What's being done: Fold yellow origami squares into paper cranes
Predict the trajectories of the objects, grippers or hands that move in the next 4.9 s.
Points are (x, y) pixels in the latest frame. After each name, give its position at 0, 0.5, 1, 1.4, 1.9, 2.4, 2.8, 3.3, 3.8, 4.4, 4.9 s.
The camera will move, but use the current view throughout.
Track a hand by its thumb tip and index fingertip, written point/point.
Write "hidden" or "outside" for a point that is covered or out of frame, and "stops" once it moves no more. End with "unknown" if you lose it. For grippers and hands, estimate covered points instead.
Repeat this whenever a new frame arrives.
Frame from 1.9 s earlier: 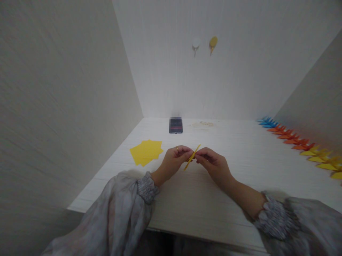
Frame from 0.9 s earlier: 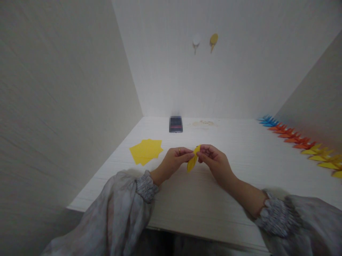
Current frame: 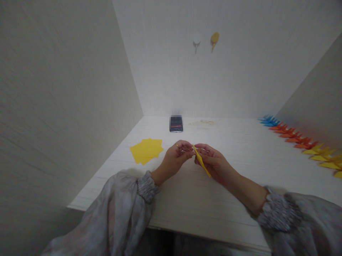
folded yellow origami paper: (200, 160) (200, 160) (196, 157) (194, 153) (193, 156) (192, 152) (191, 152) (191, 152) (193, 151) stops
left hand: (195, 153)/(193, 149) (195, 152)/(190, 155) (197, 156)/(193, 156) (198, 156)/(191, 156) (194, 155)/(189, 155) (194, 154)/(191, 158) (193, 153)/(192, 159) (188, 150)/(191, 156) (192, 149)/(193, 156) (196, 156)/(196, 159) (195, 154)/(193, 155)
right hand: (199, 155)/(197, 147) (198, 154)/(198, 153) (198, 153)/(198, 154) (199, 153)/(199, 155) (196, 155)/(196, 157) (197, 157)/(199, 161) (198, 158)/(197, 162) (196, 159)/(192, 157) stops

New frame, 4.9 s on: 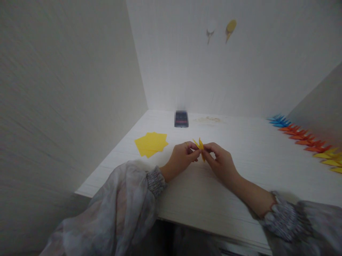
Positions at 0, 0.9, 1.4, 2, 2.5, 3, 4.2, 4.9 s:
folded yellow origami paper: (201, 148) (202, 151) (201, 152) (200, 151) (199, 155) (198, 160) (198, 160) (199, 164)
left hand: (202, 151)/(199, 151) (200, 151)/(199, 149) (201, 151)/(195, 144) (200, 149)/(201, 148) (204, 152)/(202, 154) (204, 156)/(201, 160) (202, 158)/(200, 161) (204, 162)/(201, 163)
right hand: (204, 151)/(200, 151) (204, 151)/(202, 149) (203, 152)/(201, 148) (202, 151)/(200, 148) (204, 152)/(202, 153) (206, 151)/(206, 148) (204, 153)/(204, 157) (203, 155)/(203, 157)

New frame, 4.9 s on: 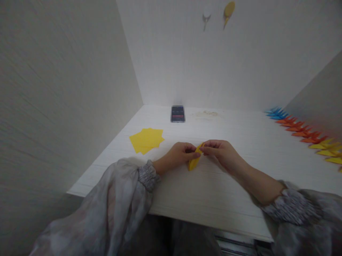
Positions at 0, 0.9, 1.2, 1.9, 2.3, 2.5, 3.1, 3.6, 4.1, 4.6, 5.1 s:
folded yellow origami paper: (196, 158) (198, 153) (196, 151) (203, 149) (201, 148) (200, 148) (199, 148) (198, 153) (197, 156) (198, 155) (198, 145)
left hand: (201, 155)/(198, 156) (199, 148)/(197, 148) (198, 144)/(189, 140) (202, 151)/(202, 143) (201, 145)/(198, 144) (201, 144)/(198, 143) (201, 143)/(193, 141) (202, 142)/(196, 146) (199, 136)/(195, 147) (199, 139)/(195, 144) (200, 140)/(192, 137)

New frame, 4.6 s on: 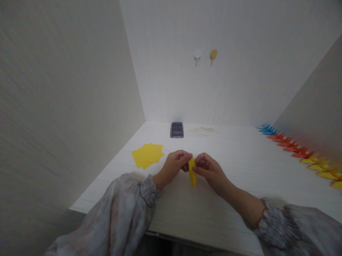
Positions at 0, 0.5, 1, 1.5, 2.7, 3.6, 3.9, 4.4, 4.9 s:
folded yellow origami paper: (192, 171) (192, 162) (188, 155) (191, 163) (193, 156) (193, 157) (193, 159) (192, 162) (194, 154)
left hand: (193, 156)/(190, 160) (194, 157)/(187, 154) (194, 157)/(194, 163) (191, 157)/(187, 158) (195, 159)/(190, 157) (196, 161)/(191, 160) (194, 158)/(190, 161) (193, 155)/(192, 162) (194, 159)/(191, 156)
right hand: (193, 167)/(199, 164) (194, 161)/(193, 165) (195, 164)/(193, 166) (200, 170)/(189, 165) (196, 162)/(195, 163) (195, 161)/(201, 154) (194, 163)/(200, 155) (194, 163)/(200, 155) (197, 160)/(200, 155)

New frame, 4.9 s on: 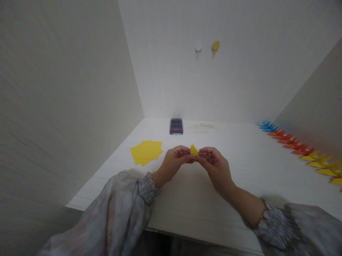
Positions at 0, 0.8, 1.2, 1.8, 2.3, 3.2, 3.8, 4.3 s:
folded yellow origami paper: (194, 151) (196, 152) (195, 150) (196, 152) (198, 154) (197, 154) (197, 156) (198, 157)
left hand: (195, 156)/(191, 153) (195, 158)/(191, 151) (196, 157)/(192, 152) (196, 159)/(192, 156) (197, 161)/(191, 156) (197, 163)/(193, 157) (197, 163)/(195, 161) (198, 165)/(194, 163)
right hand: (197, 157)/(201, 152) (198, 159)/(199, 155) (197, 156)/(198, 153) (198, 157)/(198, 157) (198, 157)/(198, 156) (199, 158)/(200, 159) stops

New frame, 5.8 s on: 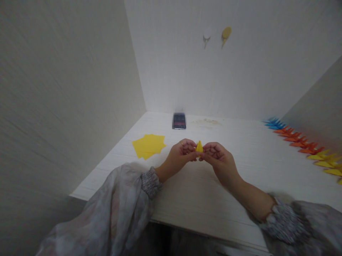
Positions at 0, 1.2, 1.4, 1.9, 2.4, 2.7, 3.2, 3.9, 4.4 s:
left hand: (201, 154)/(196, 147) (198, 150)/(195, 153) (197, 151)/(195, 153) (200, 154)/(197, 147) (200, 155)/(200, 151) (201, 156)/(198, 153) (198, 159)/(198, 158) (200, 155)/(194, 148) (199, 156)/(190, 149)
right hand: (201, 154)/(204, 149) (199, 155)/(201, 153) (198, 154)/(199, 154) (201, 153)/(201, 151) (202, 157)/(202, 152) (203, 159)/(204, 157) (204, 159)/(202, 157) (201, 157)/(203, 154) (200, 157)/(203, 151)

